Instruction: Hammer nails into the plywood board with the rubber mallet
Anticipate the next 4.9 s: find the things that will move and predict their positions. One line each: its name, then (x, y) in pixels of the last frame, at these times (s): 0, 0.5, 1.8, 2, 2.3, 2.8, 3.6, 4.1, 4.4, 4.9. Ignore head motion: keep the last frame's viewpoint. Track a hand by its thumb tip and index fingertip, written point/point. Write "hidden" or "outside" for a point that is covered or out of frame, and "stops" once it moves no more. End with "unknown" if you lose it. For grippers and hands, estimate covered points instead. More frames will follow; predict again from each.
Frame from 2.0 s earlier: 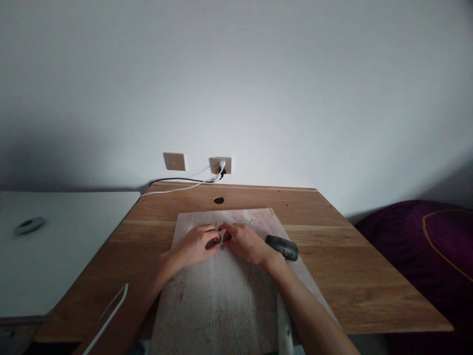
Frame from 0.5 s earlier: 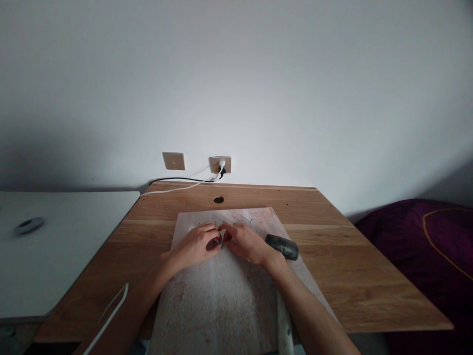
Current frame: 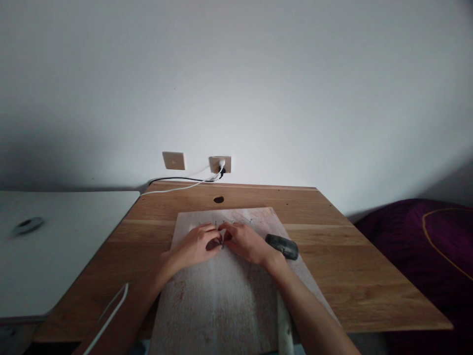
small metal nail: hidden hidden (205, 222) (205, 221) (205, 221) (206, 222) (205, 237) (203, 252) (208, 248) (212, 250)
small metal nail: hidden hidden (250, 221) (249, 220) (250, 220) (249, 220) (247, 217) (231, 237) (231, 242) (230, 252)
left hand: (219, 245)/(219, 246) (219, 245)/(220, 246) (199, 224)/(206, 223) (199, 225)/(206, 225) (198, 223)/(205, 225) (205, 221)/(202, 226) (200, 242)/(206, 241) (198, 258)/(200, 254) (202, 253)/(205, 255) (203, 251)/(210, 251)
right hand: (230, 240)/(218, 234) (230, 240)/(219, 234) (252, 219)/(254, 223) (252, 218)/(254, 222) (253, 218)/(253, 221) (255, 218)/(252, 221) (253, 219)/(246, 220) (234, 242)/(227, 240) (223, 267)/(225, 257) (236, 258)/(233, 260)

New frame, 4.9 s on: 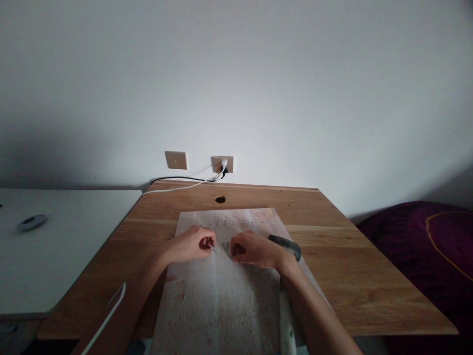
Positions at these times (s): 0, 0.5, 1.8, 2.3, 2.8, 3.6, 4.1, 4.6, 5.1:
small metal nail: (231, 252) (229, 245) (227, 244) (227, 244) (227, 245) (227, 245) (227, 245) hidden hidden
small metal nail: (217, 223) (217, 223) (217, 223) (217, 223) (217, 223) (218, 224) (217, 222) (217, 241) (218, 246)
small metal nail: hidden hidden hidden hidden hidden (242, 223) (238, 219) (233, 243) (230, 246)
left hand: (205, 250)/(212, 251) (216, 250)/(219, 248) (218, 247)/(217, 247) (219, 246)/(216, 246) (216, 233)/(219, 231) (215, 223)/(221, 225) (219, 219)/(215, 223) (216, 240)/(208, 246) (209, 248)/(215, 248)
right hand: (238, 258)/(235, 260) (237, 246)/(232, 248) (234, 245)/(227, 241) (233, 243)/(224, 240) (237, 227)/(232, 222) (243, 221)/(244, 222) (244, 220)/(237, 222) (239, 245)/(234, 247) (238, 247)/(233, 246)

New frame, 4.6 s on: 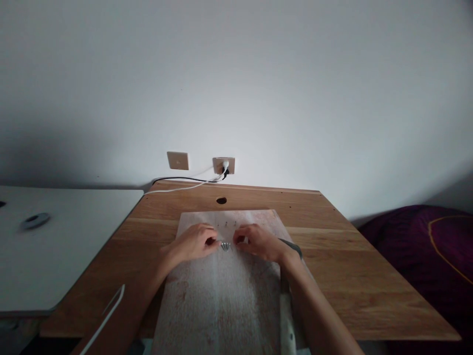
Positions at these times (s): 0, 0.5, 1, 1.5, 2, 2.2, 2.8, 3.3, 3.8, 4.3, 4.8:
small metal nail: (226, 224) (226, 224) (226, 224) (226, 224) (226, 224) (226, 224) (226, 222) (225, 223) (214, 233) (211, 249) (217, 249)
small metal nail: (236, 224) (236, 224) (236, 224) (236, 224) (236, 224) (236, 224) (235, 223) (234, 222) (239, 245) (234, 247) (233, 247)
left hand: (217, 241)/(209, 247) (210, 249)/(216, 249) (214, 250)/(219, 246) (218, 249)/(219, 245) (221, 243)/(221, 241) (218, 230)/(223, 227) (222, 221)/(227, 225) (228, 222)/(226, 223) (215, 230)/(208, 239) (206, 250)/(211, 254) (210, 250)/(220, 249)
right hand: (240, 246)/(235, 248) (239, 248)/(234, 247) (237, 245)/(233, 243) (237, 245)/(232, 243) (238, 233)/(234, 231) (246, 219)/(241, 220) (237, 221)/(234, 224) (240, 220)/(232, 223) (246, 247)/(239, 252) (240, 246)/(234, 252) (238, 245)/(233, 251)

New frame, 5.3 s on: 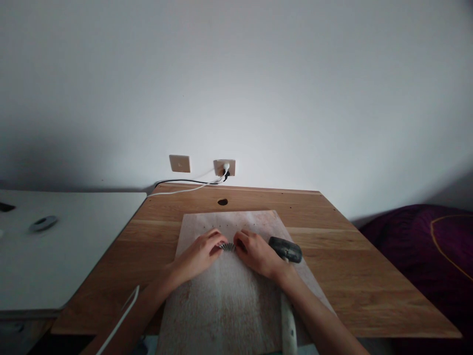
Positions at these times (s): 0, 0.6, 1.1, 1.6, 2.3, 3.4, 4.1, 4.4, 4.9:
plywood board: (235, 273) (235, 273) (235, 273) (234, 276) (205, 268) (163, 256) stops
rubber mallet: (286, 291) (286, 291) (286, 291) (284, 290) (237, 274) (193, 262) (188, 257) stops
left hand: (220, 250)/(227, 248) (219, 250)/(225, 247) (216, 243)/(220, 239) (206, 327)/(218, 304) (192, 332)/(207, 303) (141, 317)/(150, 293) (132, 319)/(143, 293) (127, 307)/(134, 281) (127, 300)/(127, 273)
right hand: (240, 247)/(234, 248) (239, 249)/(234, 248) (246, 245)/(240, 242) (278, 290)/(271, 273) (234, 262)/(230, 264) (191, 254)/(194, 256) (188, 247)/(190, 248) stops

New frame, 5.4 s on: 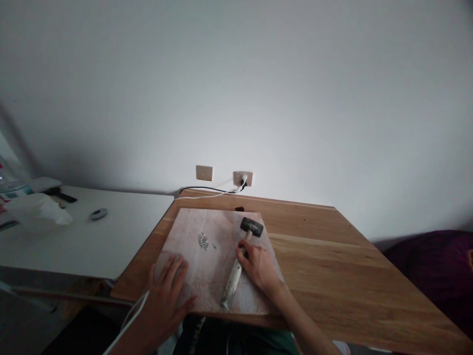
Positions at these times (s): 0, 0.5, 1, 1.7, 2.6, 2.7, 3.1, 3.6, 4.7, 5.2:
plywood board: (217, 253) (255, 260) (260, 260) (258, 261) (218, 254) (222, 254) (272, 262) (280, 262) (224, 251) (222, 250)
rubber mallet: (241, 257) (281, 265) (288, 266) (286, 267) (242, 257) (246, 257) (301, 267) (308, 269) (246, 252) (245, 252)
left hand: (193, 296)/(189, 267) (237, 305)/(229, 269) (244, 305)/(238, 269) (243, 303)/(234, 270) (194, 300)/(192, 270) (198, 301)/(195, 271) (257, 306)/(246, 270) (265, 306)/(255, 269) (197, 296)/(194, 265) (197, 296)/(195, 266)
right hand: (238, 248)/(237, 250) (278, 256)/(274, 258) (285, 256)/(280, 257) (283, 256)/(279, 257) (241, 250)/(240, 251) (244, 250)/(243, 250) (295, 256)/(290, 258) (305, 260)/(299, 260) (244, 246)/(242, 247) (244, 246)/(242, 248)

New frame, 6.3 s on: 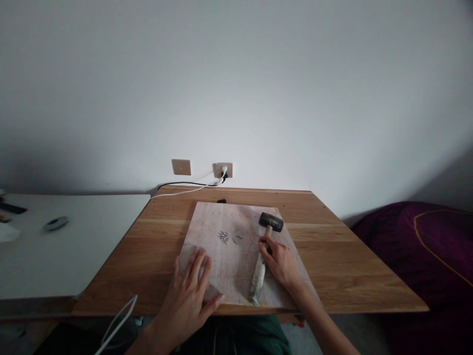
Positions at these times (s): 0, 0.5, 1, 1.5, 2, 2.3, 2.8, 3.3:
plywood board: (239, 248) (229, 251) (239, 251) (235, 250) (220, 250) (238, 249) (214, 252) (241, 252)
rubber mallet: (264, 251) (253, 252) (262, 252) (259, 251) (243, 250) (260, 253) (236, 252) (264, 255)
left hand: (219, 295)/(211, 261) (209, 302)/(201, 269) (218, 299)/(209, 266) (214, 299)/(206, 266) (200, 299)/(192, 267) (216, 297)/(209, 264) (193, 303)/(186, 271) (217, 298)/(211, 266)
right hand: (261, 243)/(258, 243) (250, 244)/(248, 245) (258, 244)/(256, 245) (255, 244)/(253, 245) (241, 242)/(239, 244) (257, 244)/(254, 244) (235, 244)/(234, 246) (261, 247)/(258, 248)

